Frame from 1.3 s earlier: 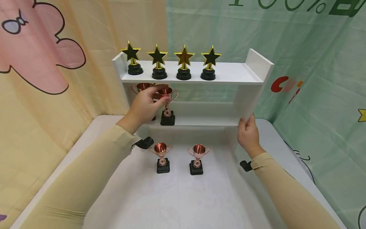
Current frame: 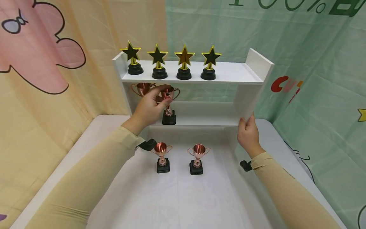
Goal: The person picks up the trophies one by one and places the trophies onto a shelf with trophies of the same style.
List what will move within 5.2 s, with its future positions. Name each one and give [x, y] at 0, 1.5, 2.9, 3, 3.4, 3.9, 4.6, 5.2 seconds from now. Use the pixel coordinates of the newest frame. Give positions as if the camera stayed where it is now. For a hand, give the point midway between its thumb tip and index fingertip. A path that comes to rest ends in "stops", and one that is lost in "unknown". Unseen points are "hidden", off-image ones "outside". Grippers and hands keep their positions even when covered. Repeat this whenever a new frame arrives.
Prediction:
left hand: [169, 92] [169, 91] [170, 91] [168, 92] [163, 94] [156, 100] [147, 118] [155, 136]

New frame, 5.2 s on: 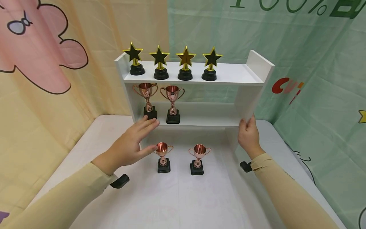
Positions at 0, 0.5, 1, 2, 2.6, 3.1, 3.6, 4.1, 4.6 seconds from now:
left hand: [156, 136] [159, 143] [162, 149] unknown

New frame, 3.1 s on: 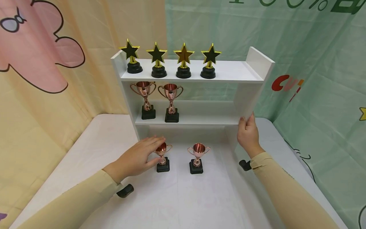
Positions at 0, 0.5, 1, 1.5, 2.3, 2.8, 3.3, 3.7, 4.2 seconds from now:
bronze cup trophy with black base: [162, 156] [162, 156] [162, 156] [162, 156] [162, 156] [162, 157] [161, 156] [161, 154] [161, 148]
left hand: [162, 150] [163, 147] [163, 148] [163, 149] [163, 149] [164, 148] [163, 148] [162, 144] [162, 139]

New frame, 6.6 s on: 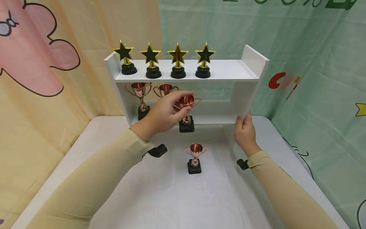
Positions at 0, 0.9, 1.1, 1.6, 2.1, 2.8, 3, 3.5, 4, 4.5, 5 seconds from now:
bronze cup trophy with black base: [186, 114] [194, 107] stops
left hand: [191, 101] [199, 95] [200, 95] [200, 94] [200, 93] stops

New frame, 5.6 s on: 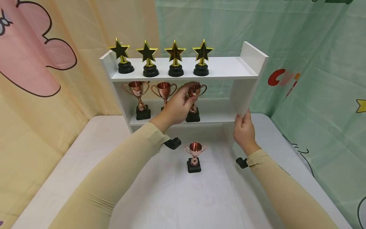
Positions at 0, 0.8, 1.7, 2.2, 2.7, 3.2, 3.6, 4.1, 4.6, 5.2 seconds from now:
left hand: [196, 90] [196, 88] [194, 92] [192, 95] [189, 99] [182, 109] [181, 122] [184, 132] [186, 142] [185, 149]

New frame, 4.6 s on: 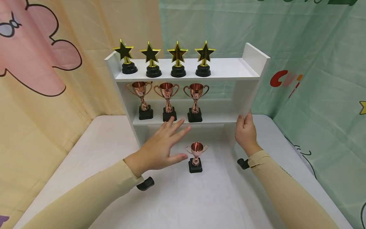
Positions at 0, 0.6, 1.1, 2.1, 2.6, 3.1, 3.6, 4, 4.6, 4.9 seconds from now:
left hand: [188, 142] [186, 148] [189, 152] unknown

